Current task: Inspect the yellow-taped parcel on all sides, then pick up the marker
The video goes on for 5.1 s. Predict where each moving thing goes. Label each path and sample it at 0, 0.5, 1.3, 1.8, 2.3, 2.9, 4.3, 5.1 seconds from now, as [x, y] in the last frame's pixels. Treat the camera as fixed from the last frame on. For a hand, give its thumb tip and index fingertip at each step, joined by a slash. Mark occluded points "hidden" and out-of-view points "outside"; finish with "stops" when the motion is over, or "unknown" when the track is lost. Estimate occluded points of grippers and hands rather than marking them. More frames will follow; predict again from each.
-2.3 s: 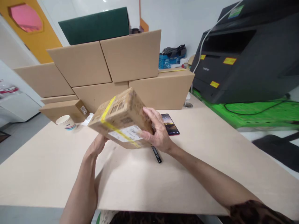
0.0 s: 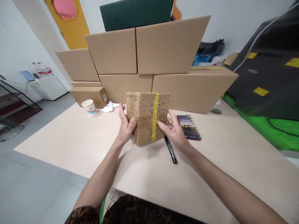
yellow-taped cardboard parcel: [148, 118] [143, 114] [149, 118] [151, 118] [152, 130] [152, 126] [144, 118] [153, 122]
black marker pen: [171, 149] [171, 149] [171, 149] [171, 149] [171, 149] [171, 149] [186, 146] [175, 138]
left hand: [136, 121]/[125, 103] [131, 114]/[128, 106] [119, 108]/[132, 108] [118, 109]/[132, 109] [136, 113]/[141, 117] [132, 116]/[134, 105] [141, 123]/[122, 100] [143, 128]/[130, 103]
right hand: [158, 122]/[164, 108] [158, 127]/[157, 111] [160, 127]/[164, 106] [182, 115]/[165, 105] [169, 117]/[156, 114] [167, 119]/[164, 108] [185, 147]/[180, 134] [165, 126]/[165, 104]

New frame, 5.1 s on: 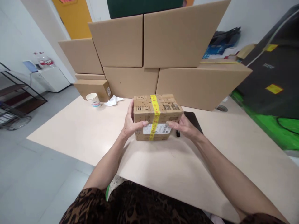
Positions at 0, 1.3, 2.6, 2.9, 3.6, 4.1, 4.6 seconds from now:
yellow-taped cardboard parcel: [156, 116] [169, 119] [168, 112] [158, 111] [164, 115] [165, 110] [164, 106]
left hand: [146, 123]/[134, 97] [142, 134]/[146, 106] [149, 127]/[151, 111] [144, 117]/[144, 107] [144, 121]/[144, 103] [144, 115]/[144, 106] [143, 113]/[140, 106]
right hand: [169, 121]/[169, 99] [184, 104]/[166, 107] [177, 117]/[186, 97] [174, 118]/[174, 102] [181, 109]/[170, 110] [178, 113]/[173, 111] [169, 122]/[172, 112]

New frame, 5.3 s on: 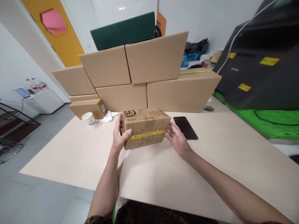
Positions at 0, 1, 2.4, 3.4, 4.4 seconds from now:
yellow-taped cardboard parcel: [145, 128] [158, 134] [157, 138] [162, 137] [162, 135]
left hand: [130, 129]/[121, 113] [133, 127]/[131, 123] [136, 129]/[136, 117] [132, 129]/[136, 117] [143, 131]/[144, 122]
right hand: [172, 125]/[168, 123] [183, 128]/[174, 124] [174, 140]/[174, 122] [184, 131]/[184, 121] [176, 134]/[172, 127]

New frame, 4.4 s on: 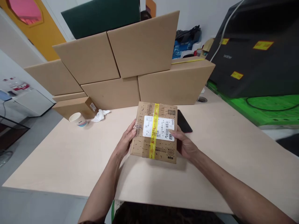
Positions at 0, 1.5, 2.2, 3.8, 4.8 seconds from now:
yellow-taped cardboard parcel: [156, 132] [147, 120] [146, 122] [148, 126] [157, 130]
left hand: [136, 130]/[137, 119] [126, 122]/[130, 120] [122, 123]/[126, 119] [126, 129]/[127, 119] [129, 124]/[136, 127]
right hand: [169, 130]/[166, 122] [170, 127]/[167, 125] [167, 137]/[167, 119] [169, 133]/[165, 118] [186, 123]/[170, 115]

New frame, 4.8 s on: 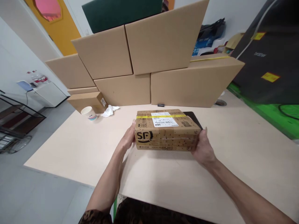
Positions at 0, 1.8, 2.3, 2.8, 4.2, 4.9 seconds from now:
yellow-taped cardboard parcel: [167, 130] [171, 140] [145, 115] [140, 119] [154, 119] [154, 121]
black marker pen: hidden hidden [181, 129] [179, 130] [217, 141] [225, 132]
left hand: [138, 121]/[144, 125] [155, 158]/[141, 115] [145, 135]/[127, 113] [142, 139]/[127, 118] [150, 137]/[131, 110] [149, 138]/[131, 112]
right hand: [201, 126]/[183, 116] [183, 125]/[173, 133] [189, 121]/[184, 119] [184, 131]/[178, 134] [192, 128]/[189, 129] [191, 120]/[195, 122]

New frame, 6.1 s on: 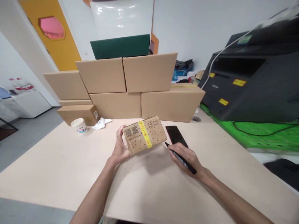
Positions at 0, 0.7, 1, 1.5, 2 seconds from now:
black marker pen: [181, 158] [172, 163] [210, 154] [189, 137] [170, 167]
right hand: [171, 151]/[166, 150] [168, 156]/[160, 157] [182, 142]/[181, 140] [172, 128]/[171, 129] [169, 161]/[161, 164]

